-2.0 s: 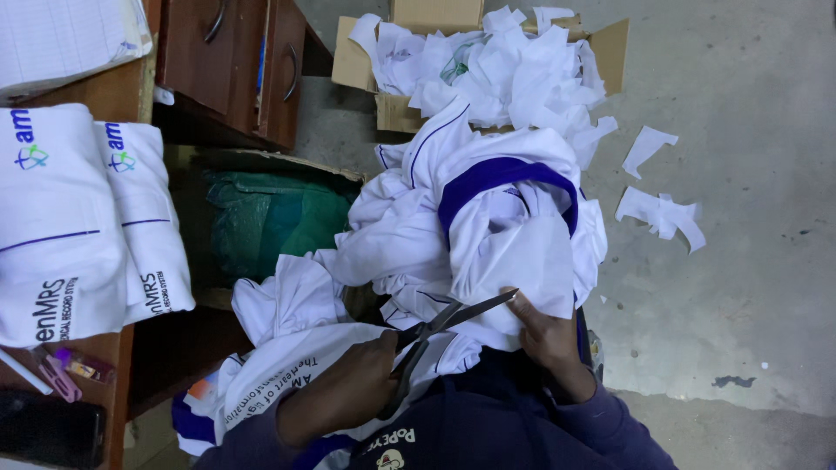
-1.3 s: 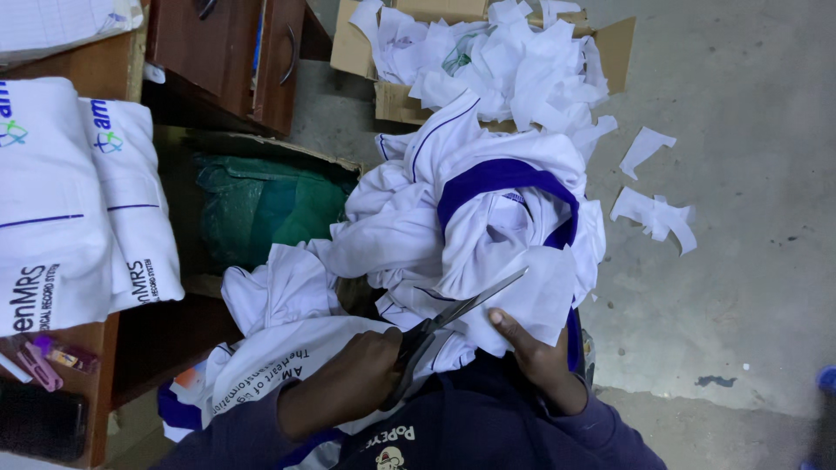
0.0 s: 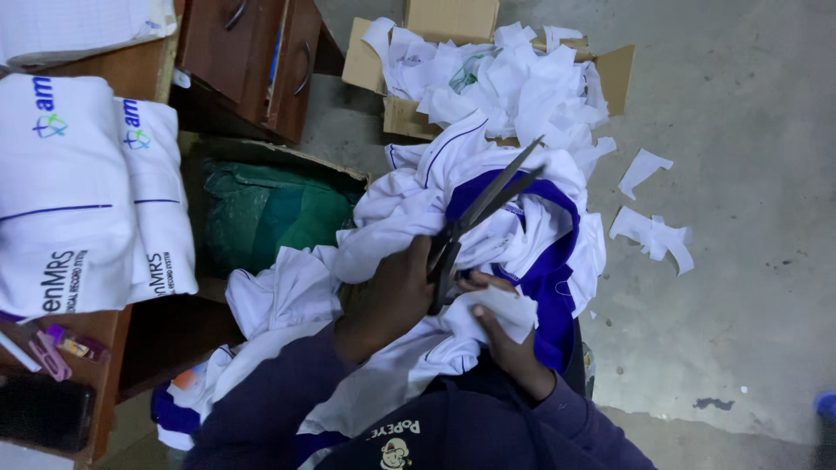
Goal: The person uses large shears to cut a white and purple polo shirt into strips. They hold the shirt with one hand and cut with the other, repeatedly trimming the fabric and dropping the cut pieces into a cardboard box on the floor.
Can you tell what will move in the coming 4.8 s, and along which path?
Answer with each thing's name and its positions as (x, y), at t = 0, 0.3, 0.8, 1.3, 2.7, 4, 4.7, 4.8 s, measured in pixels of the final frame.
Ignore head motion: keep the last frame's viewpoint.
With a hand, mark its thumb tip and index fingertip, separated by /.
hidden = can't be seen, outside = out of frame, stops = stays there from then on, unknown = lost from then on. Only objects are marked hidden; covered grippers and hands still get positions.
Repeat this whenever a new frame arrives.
large black-handled shears: (460, 228) (478, 180) (218, 396) (279, 333) (435, 240) (323, 179) (387, 190) (406, 194)
white and purple polo shirt: (464, 235) (442, 244) (259, 349) stops
white and purple polo shirt: hidden hidden (470, 254) (470, 254) (494, 255) (476, 250) (488, 263) (486, 265)
white backing fabric scrap: (496, 313) (532, 297) (527, 280) (544, 109) hidden hidden hidden hidden
left hand: (458, 286)/(437, 264) (454, 219)/(438, 198) (197, 434)/(188, 418) (291, 388)/(272, 380) (464, 310)/(458, 286) (405, 237)/(390, 225) (443, 248)/(437, 233) (447, 256)/(434, 237)
right hand: (477, 320)/(487, 295) (502, 334)/(504, 305) (509, 331)/(505, 301) (526, 156)/(532, 129) (498, 271)/(487, 275) (500, 227)/(509, 209) (541, 257)/(548, 249) (562, 268)/(571, 259)

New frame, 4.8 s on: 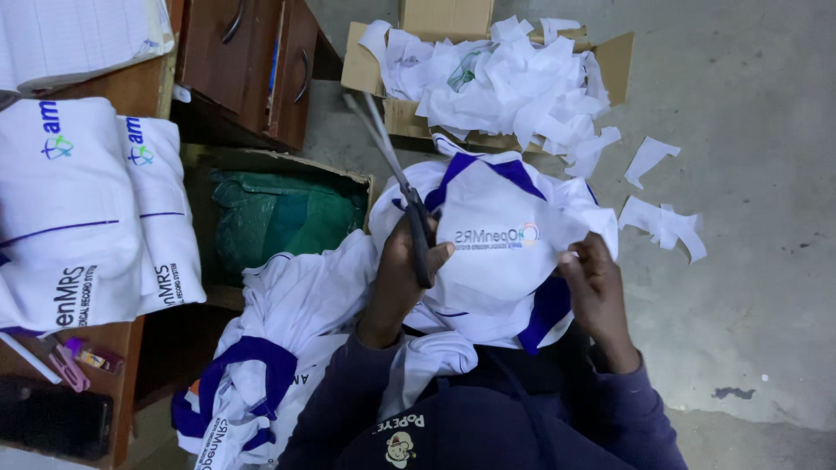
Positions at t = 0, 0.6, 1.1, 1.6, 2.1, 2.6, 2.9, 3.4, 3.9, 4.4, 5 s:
large black-handled shears: (406, 192) (343, 198) (390, 201) (500, 57) (402, 197) (421, 221) (437, 356) (449, 341) (456, 309) (463, 300) (476, 278)
white and purple polo shirt: (490, 258) (501, 252) (500, 252) (489, 237) (488, 241) (487, 247) (478, 240) (477, 244) (474, 242) stops
long white backing fabric strip: hidden hidden hidden (551, 221) (516, 222) (530, 214) (524, 196) (535, 210) (522, 220) (530, 226) (532, 229)
left hand: (450, 251)/(436, 233) (397, 252)/(395, 243) (446, 242)/(424, 223) (527, 145)/(517, 121) (435, 244)/(427, 230) (451, 272)/(441, 274) (418, 410)/(409, 410) (435, 409)/(438, 402) (452, 378)/(446, 372) (459, 363)/(456, 361) (477, 336)/(465, 329)
right hand: (567, 259)/(576, 249) (528, 249)/(522, 252) (536, 207)/(540, 240) (551, 264)/(532, 241) (516, 260)/(496, 235) (532, 252)/(514, 227) (525, 234)/(512, 212) (538, 245)/(535, 219) (519, 257)/(511, 235) (526, 265)/(522, 243) (522, 278)/(512, 263)

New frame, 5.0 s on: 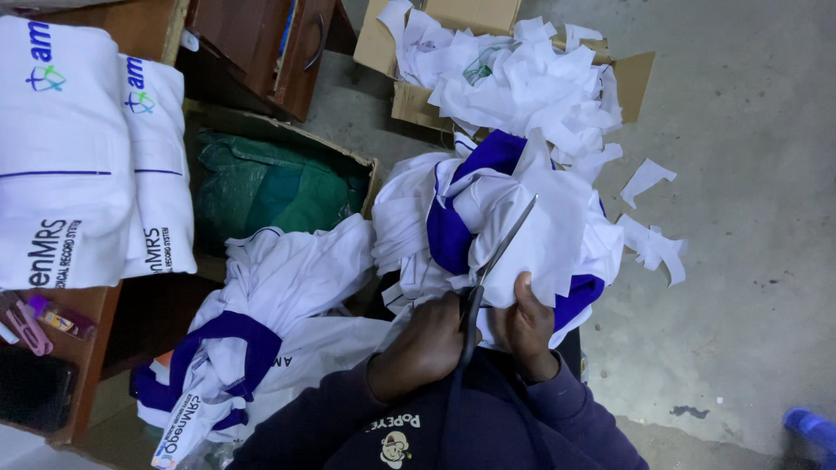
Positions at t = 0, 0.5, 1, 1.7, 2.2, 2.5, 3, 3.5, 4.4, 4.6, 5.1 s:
large black-handled shears: (481, 278) (483, 235) (453, 77) (364, 136) (369, 202) (393, 238) (480, 237) (474, 230) (525, 165) (532, 179) (456, 332)
white and purple polo shirt: (483, 235) (485, 233) (491, 235) (508, 240) (500, 257) (496, 260) (511, 250) (517, 252) (512, 259) (516, 259) (513, 247)
long white backing fabric strip: (542, 235) (528, 240) (587, 212) (564, 100) stops
jagged white backing fabric scrap: hidden hidden hidden hidden hidden hidden hidden hidden (574, 236) (580, 231) (587, 221)
left hand: (476, 337)/(463, 328) (478, 293)/(471, 295) (473, 152)/(456, 133) (422, 206)/(410, 196) (435, 254)/(424, 243) (458, 281)/(444, 249) (492, 297)/(477, 273) (486, 282)/(487, 262) (544, 254)/(548, 215) (552, 265)/(548, 224) (433, 386)/(431, 379)
right hand: (528, 284)/(517, 267) (526, 288)/(516, 270) (575, 243)/(550, 235) (616, 131)/(605, 141) (553, 269)/(545, 281) (538, 203)/(538, 216) (481, 285)/(491, 262) (532, 265)/(514, 275) (521, 287)/(537, 256) (527, 257)/(528, 254) (562, 252)/(567, 291)

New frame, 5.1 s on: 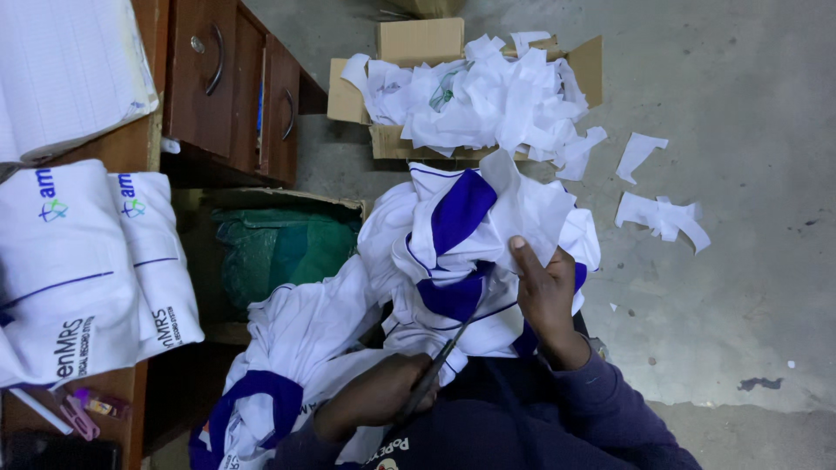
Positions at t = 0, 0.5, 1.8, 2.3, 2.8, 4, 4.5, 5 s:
large black-handled shears: (449, 346) (466, 314) (432, 322) (431, 368) (450, 346) (449, 344) (427, 328) (435, 351)
jagged white backing fabric scrap: (533, 215) (519, 237) (530, 278) (516, 276) (515, 280) (495, 302) (458, 348) (465, 338)
left hand: (436, 402)/(434, 397) (455, 373)/(447, 346) (394, 349)/(385, 337) (411, 415)/(406, 411) (429, 403)/(423, 392) (447, 388)/(438, 373) (374, 361)/(385, 354) (411, 408)/(407, 393)
right hand: (517, 248)/(532, 284) (506, 276)/(511, 304) (562, 280)/(527, 253) (509, 296)/(510, 275) (507, 313)/(507, 295) (486, 338)/(490, 313) (525, 356)/(504, 322) (470, 346)/(472, 312)

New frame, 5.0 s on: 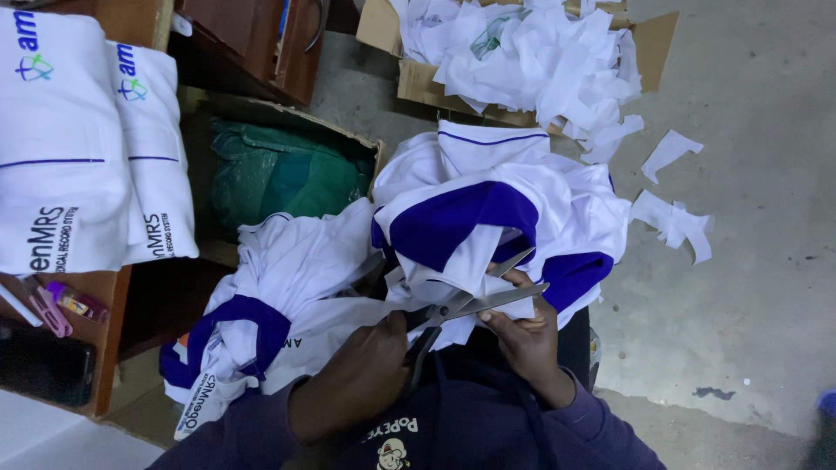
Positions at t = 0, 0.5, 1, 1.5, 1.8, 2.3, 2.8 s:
large black-handled shears: (443, 313) (459, 279) (488, 133) (185, 385) (195, 348) (270, 285) (391, 244)
white and purple polo shirt: (490, 228) (494, 222) (488, 226) (310, 334) (282, 305) stops
jagged white backing fabric scrap: (490, 311) (495, 298) (500, 307) (488, 310) (477, 301) (634, 141) (602, 4)
left hand: (408, 366)/(406, 349) (442, 335)/(430, 318) (469, 175)/(447, 145) (147, 458)/(145, 440) (198, 405)/(180, 388) (278, 300)/(265, 295) (409, 293)/(398, 285)
right hand: (484, 317)/(492, 283) (486, 300)/(496, 265) (518, 272)/(519, 262) (506, 275)/(498, 268) (499, 266)/(492, 252) (631, 158)/(628, 151) (620, 136)/(599, 154)

